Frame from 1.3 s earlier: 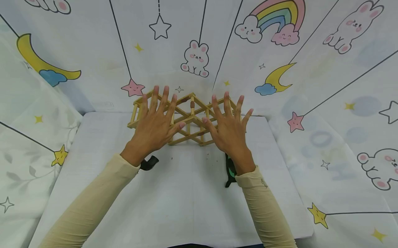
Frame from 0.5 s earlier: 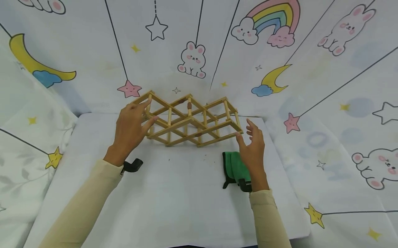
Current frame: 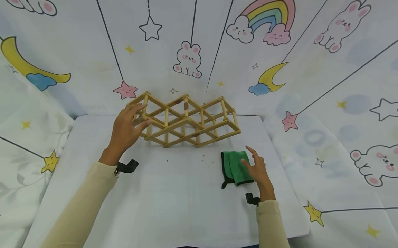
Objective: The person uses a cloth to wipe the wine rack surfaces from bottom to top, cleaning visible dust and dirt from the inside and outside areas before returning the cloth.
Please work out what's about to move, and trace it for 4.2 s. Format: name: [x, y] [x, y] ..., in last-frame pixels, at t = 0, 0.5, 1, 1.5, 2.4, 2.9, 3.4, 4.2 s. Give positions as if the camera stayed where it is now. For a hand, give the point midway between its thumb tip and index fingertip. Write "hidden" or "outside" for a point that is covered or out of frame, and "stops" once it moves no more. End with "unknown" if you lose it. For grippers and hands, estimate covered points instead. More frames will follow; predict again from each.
green cloth with black trim: [236, 167] [236, 168] [233, 169] [232, 163] [234, 128] [219, 132] [200, 140] [194, 134]
right hand: [246, 153] [239, 160] [233, 166] [230, 159] [236, 126] [220, 131] [208, 134] [194, 128]

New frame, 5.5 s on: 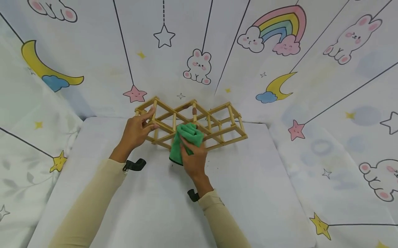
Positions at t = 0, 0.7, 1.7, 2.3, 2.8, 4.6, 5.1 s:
green cloth with black trim: [185, 142] [173, 152] [177, 143] [174, 140] [156, 145] stops
right hand: [184, 137] [172, 142] [171, 137] [170, 137] [152, 143] stops

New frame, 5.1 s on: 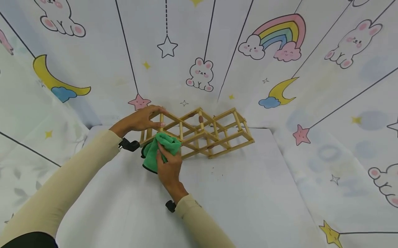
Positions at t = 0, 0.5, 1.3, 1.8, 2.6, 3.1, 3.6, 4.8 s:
green cloth with black trim: [160, 151] [149, 163] [174, 148] [185, 155] [157, 159] [179, 158] hidden [181, 166]
right hand: [155, 150] [147, 156] [173, 145] [187, 151] [156, 158] [177, 156] unknown

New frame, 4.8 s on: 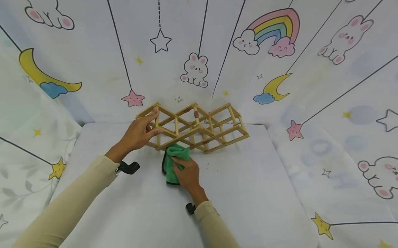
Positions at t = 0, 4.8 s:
green cloth with black trim: [176, 163] [222, 158]
right hand: [176, 159] [223, 149]

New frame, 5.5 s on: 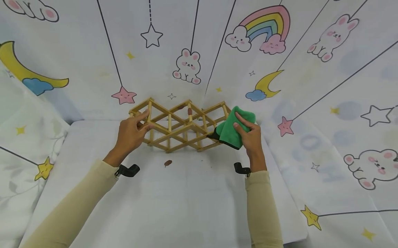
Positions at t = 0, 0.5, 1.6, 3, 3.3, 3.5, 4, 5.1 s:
green cloth with black trim: [235, 127] hidden [245, 129] [238, 115] [244, 125] [246, 118] [242, 111] [205, 116]
left hand: [152, 118] [145, 125] stops

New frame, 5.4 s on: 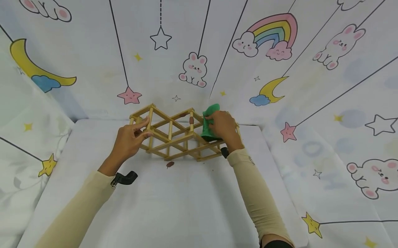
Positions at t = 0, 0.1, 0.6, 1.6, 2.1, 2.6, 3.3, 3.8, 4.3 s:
green cloth with black trim: [211, 123] [213, 114] [214, 115] [228, 115] [237, 114] [229, 139] [211, 153] [218, 133] [196, 111]

